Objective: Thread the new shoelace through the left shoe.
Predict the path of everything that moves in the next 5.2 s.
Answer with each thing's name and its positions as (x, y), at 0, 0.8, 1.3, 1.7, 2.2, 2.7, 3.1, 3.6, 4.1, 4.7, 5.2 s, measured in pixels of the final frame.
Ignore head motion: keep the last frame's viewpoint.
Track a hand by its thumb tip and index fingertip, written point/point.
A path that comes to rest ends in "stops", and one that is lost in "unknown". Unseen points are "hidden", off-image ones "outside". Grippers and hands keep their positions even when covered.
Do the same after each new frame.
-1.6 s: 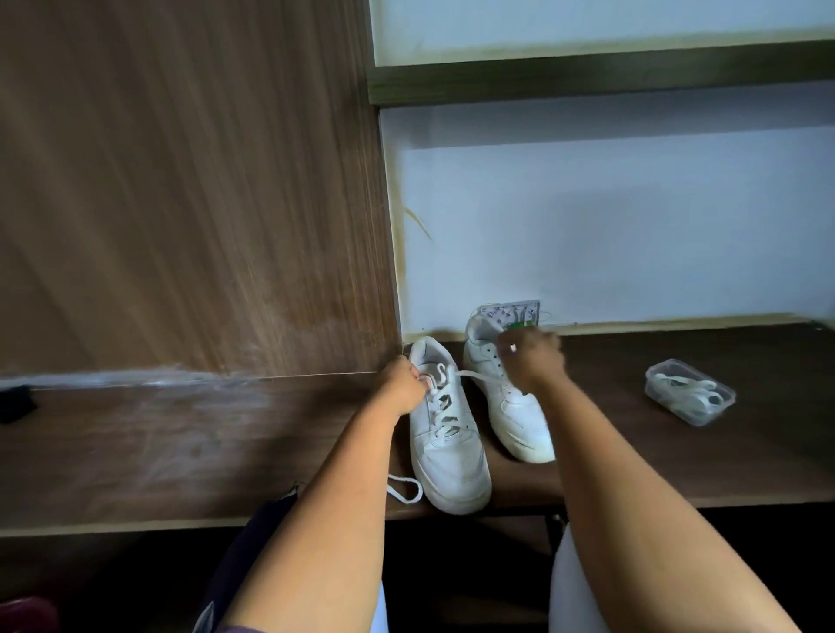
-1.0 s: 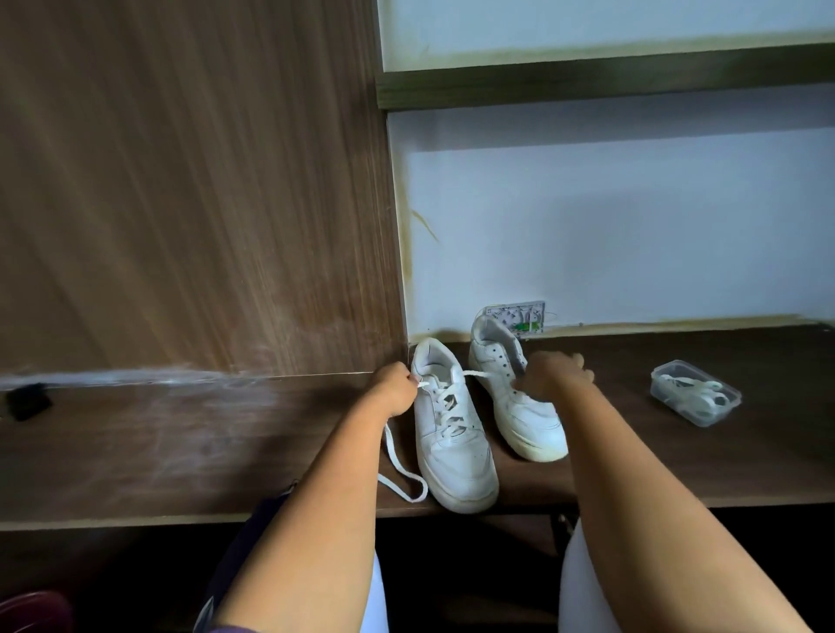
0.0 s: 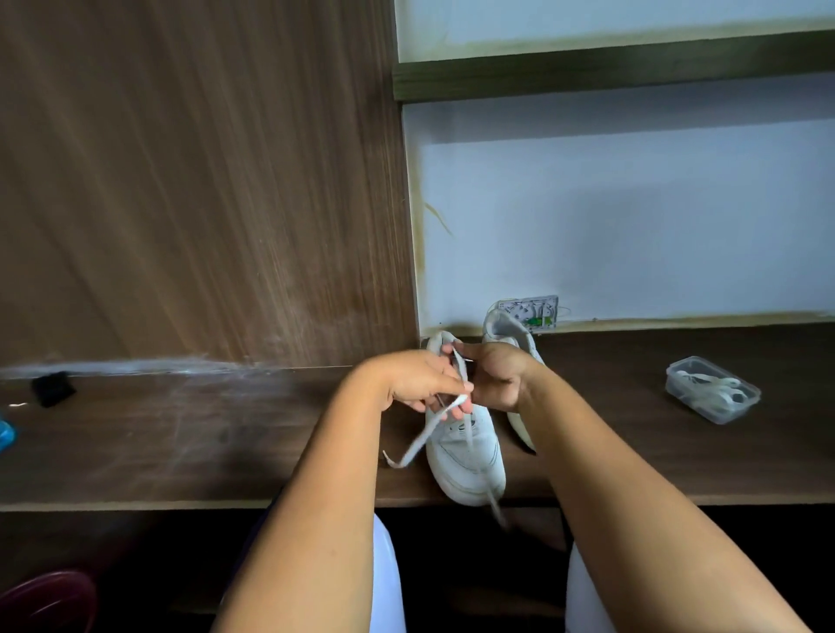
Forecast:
white shoelace: (457, 398) (463, 382) (464, 375) (468, 375) (463, 373) (460, 369) (463, 372) (460, 381) (458, 401) (469, 390) (469, 391)
left hand: (471, 382)/(469, 406) (437, 362)/(447, 362) (454, 349)/(455, 346) (463, 352)/(463, 352) (454, 350)/(464, 353) (447, 339)/(458, 353) (458, 354)/(463, 359) (431, 377)/(421, 395) (435, 357)/(434, 385) (435, 374)/(447, 362) (456, 364)/(453, 356)
right hand: (451, 347)/(445, 353) (494, 348)/(473, 344) (467, 323)/(460, 344) (482, 344)/(483, 356) (467, 358)/(464, 347) (544, 317)/(550, 349) (455, 352)/(459, 357) (509, 371)/(521, 377) (436, 373)/(438, 390) (499, 347)/(485, 346) (472, 338)/(463, 333)

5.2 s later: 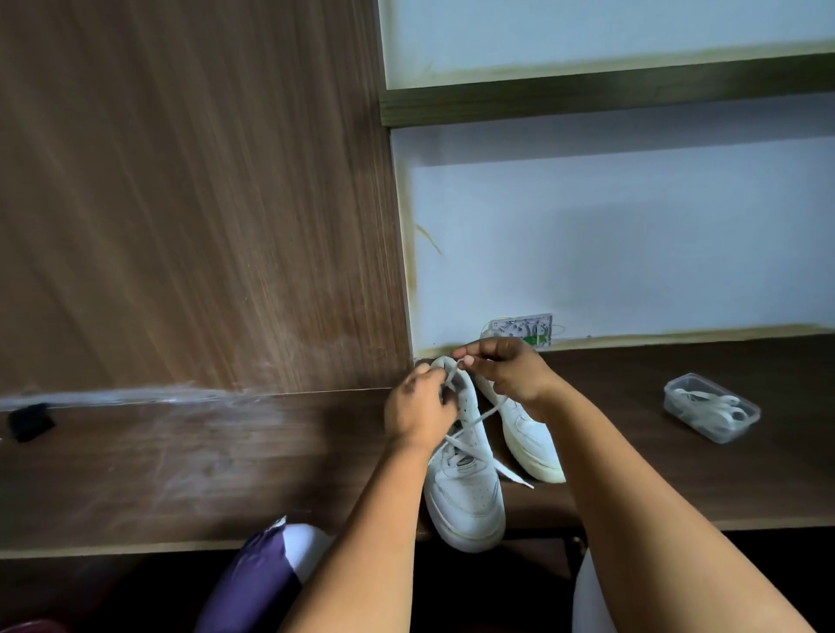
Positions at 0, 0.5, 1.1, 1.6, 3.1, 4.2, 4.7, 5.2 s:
left hand: (450, 389)/(447, 381) (452, 394)/(450, 394) (450, 395)/(455, 392) (452, 400)/(455, 398) (433, 396)/(439, 380) (443, 406)/(453, 401) (440, 403)/(443, 395) (447, 410)/(446, 408)
right hand: (466, 362)/(456, 357) (480, 376)/(474, 371) (471, 385)/(481, 403) (477, 414)/(477, 406) (516, 378)/(513, 383) (462, 384)/(463, 387) (456, 385)/(449, 387) (452, 394)/(458, 401)

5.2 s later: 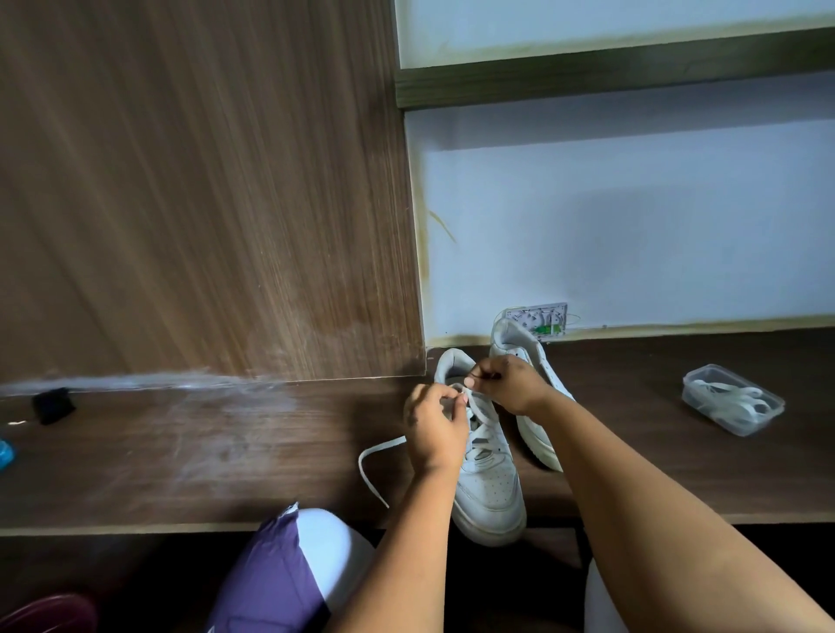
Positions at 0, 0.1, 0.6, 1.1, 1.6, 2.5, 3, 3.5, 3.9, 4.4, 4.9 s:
white shoelace: (475, 406) (477, 406) (475, 398) (472, 401) (468, 405) (450, 386) (471, 397) (471, 398) (474, 391) (475, 398) (472, 397)
left hand: (461, 398)/(460, 397) (466, 401)/(465, 401) (459, 398)/(453, 396) (447, 428)/(451, 440) (425, 419)/(416, 406) (405, 344)/(416, 332) (457, 401)/(467, 388) (456, 400)/(465, 389) (454, 393)/(464, 379) (463, 392)/(462, 392) (456, 400)/(459, 393)
right hand: (466, 383)/(472, 389) (464, 383)/(470, 390) (474, 392)/(475, 375) (496, 370)/(492, 368) (508, 359)/(489, 348) (446, 404)/(446, 417) (491, 342)/(482, 373) (477, 387)/(474, 377) (475, 391)/(473, 375) (474, 391)/(480, 366) (477, 383)/(484, 367)

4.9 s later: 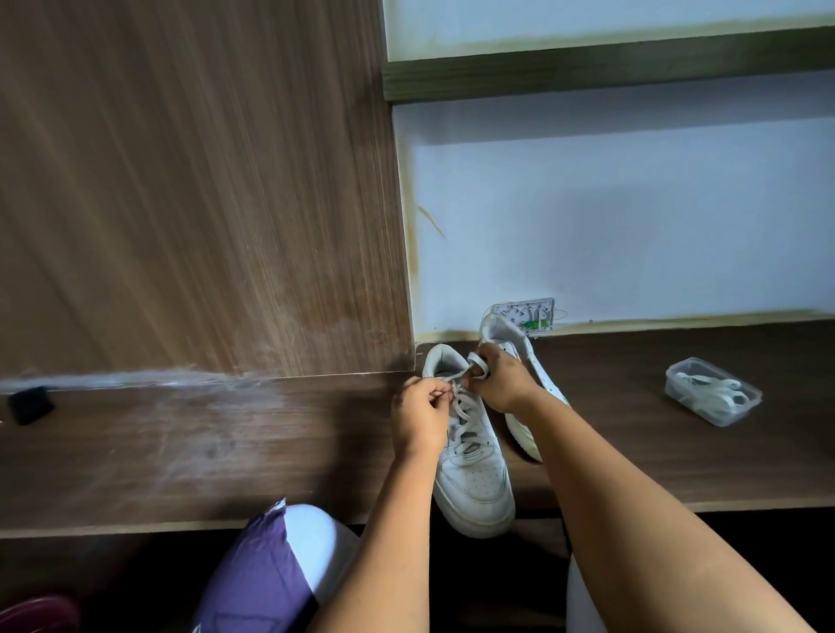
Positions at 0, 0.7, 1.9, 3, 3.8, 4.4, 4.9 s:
left hand: (444, 395)/(448, 388) (453, 396)/(455, 390) (456, 425)/(439, 416) (414, 439)/(414, 440) (438, 391)/(436, 391) (454, 392)/(450, 395) (448, 392)/(447, 392)
right hand: (465, 378)/(472, 362) (463, 393)/(466, 382) (457, 394)/(470, 359) (474, 376)/(476, 369) (455, 386)/(459, 381) (473, 378)/(472, 367) (467, 390)/(467, 367)

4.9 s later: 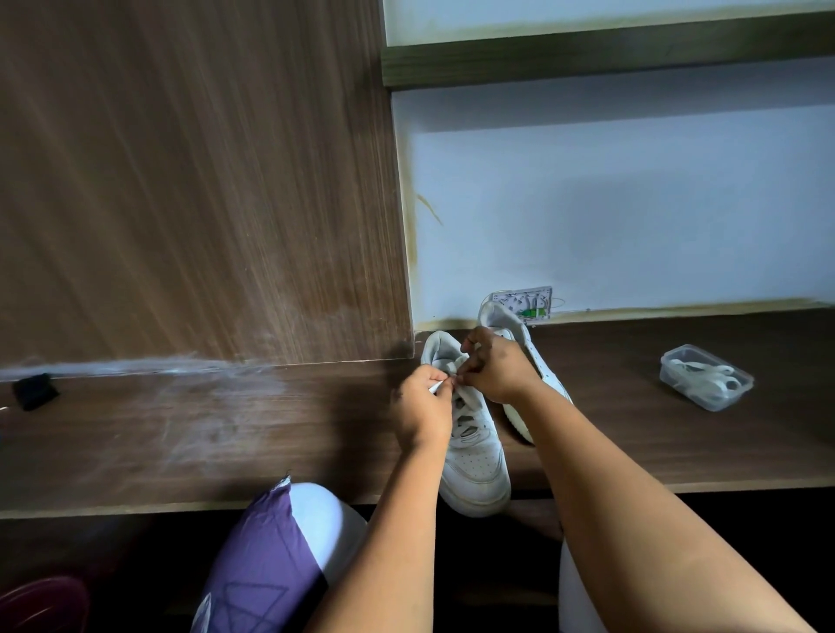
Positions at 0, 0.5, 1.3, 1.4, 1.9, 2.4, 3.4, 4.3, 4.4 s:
right hand: (464, 375)/(465, 352) (459, 369)/(462, 352) (452, 367)/(461, 353) (456, 368)/(463, 354) (463, 370)/(470, 349) (456, 369)/(459, 355) (459, 371)/(463, 371) (466, 351)/(461, 356) (451, 351)/(455, 358)

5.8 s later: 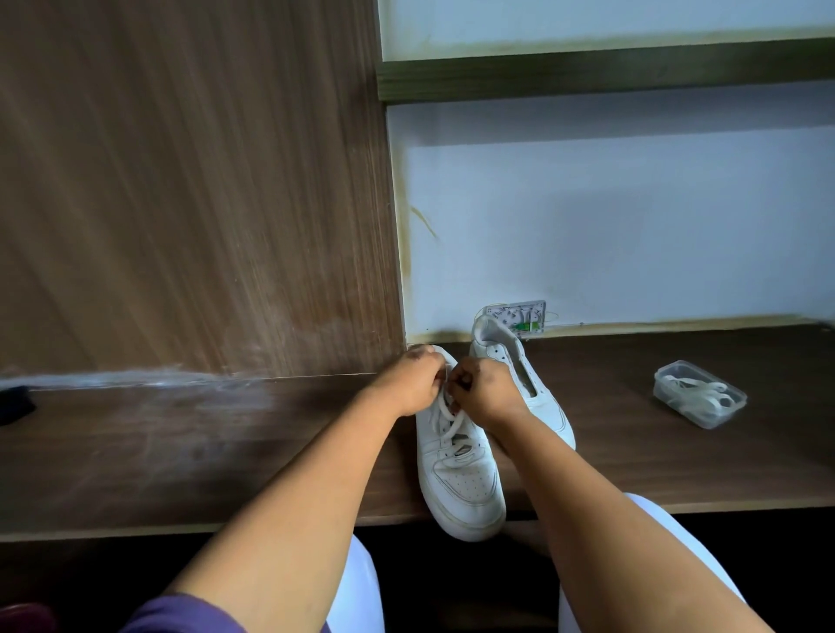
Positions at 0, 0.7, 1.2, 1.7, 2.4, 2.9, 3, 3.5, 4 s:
left hand: (437, 374)/(439, 367) (435, 383)/(434, 384) (442, 383)/(445, 375) stops
right hand: (458, 384)/(452, 386) (449, 385)/(457, 389) (473, 368)/(465, 377) (443, 392)/(450, 392) (448, 393)/(457, 401) (447, 388)/(459, 399) (447, 389)/(457, 397) (436, 392)/(445, 401) (438, 391)/(445, 396)

